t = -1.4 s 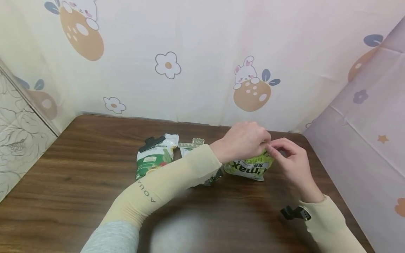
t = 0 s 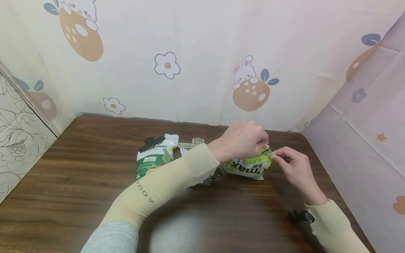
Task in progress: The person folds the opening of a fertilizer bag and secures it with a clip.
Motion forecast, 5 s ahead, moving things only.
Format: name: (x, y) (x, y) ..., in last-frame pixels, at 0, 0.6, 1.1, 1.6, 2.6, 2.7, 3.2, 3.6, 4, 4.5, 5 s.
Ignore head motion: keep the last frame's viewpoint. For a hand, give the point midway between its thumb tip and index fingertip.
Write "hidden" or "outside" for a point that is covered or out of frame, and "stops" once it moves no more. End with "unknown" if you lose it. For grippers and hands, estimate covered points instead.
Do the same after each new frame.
right hand: (279, 157) (280, 158) (282, 159) (290, 150) (292, 149) (292, 150) (291, 151) (291, 152) (292, 152) (291, 152) (295, 149)

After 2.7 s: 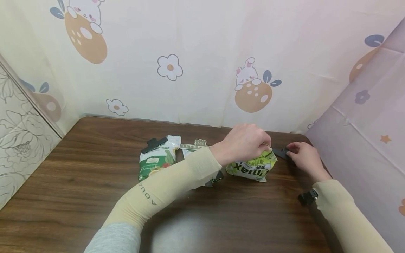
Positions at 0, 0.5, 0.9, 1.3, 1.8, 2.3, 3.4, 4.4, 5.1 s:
black bag clip: (282, 153) (282, 155) (284, 157) (284, 157) (285, 156) (287, 153) (280, 153) (271, 152) (271, 150)
right hand: (295, 151) (294, 153) (293, 153) (295, 153) (294, 153) (297, 150) (294, 150) (283, 148) (282, 147)

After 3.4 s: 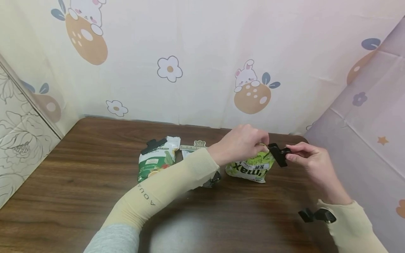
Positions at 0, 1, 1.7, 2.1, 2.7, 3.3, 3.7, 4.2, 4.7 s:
black bag clip: (279, 154) (269, 153) (269, 151) (269, 150) (268, 147) (266, 146) (263, 149) (258, 150) (255, 149)
left hand: (274, 150) (274, 144) (274, 145) (270, 144) (260, 140) (255, 136) (250, 139) (247, 141) (244, 137)
right hand: (293, 151) (282, 149) (281, 148) (280, 149) (274, 155) (276, 155) (274, 157) (272, 160) (270, 160)

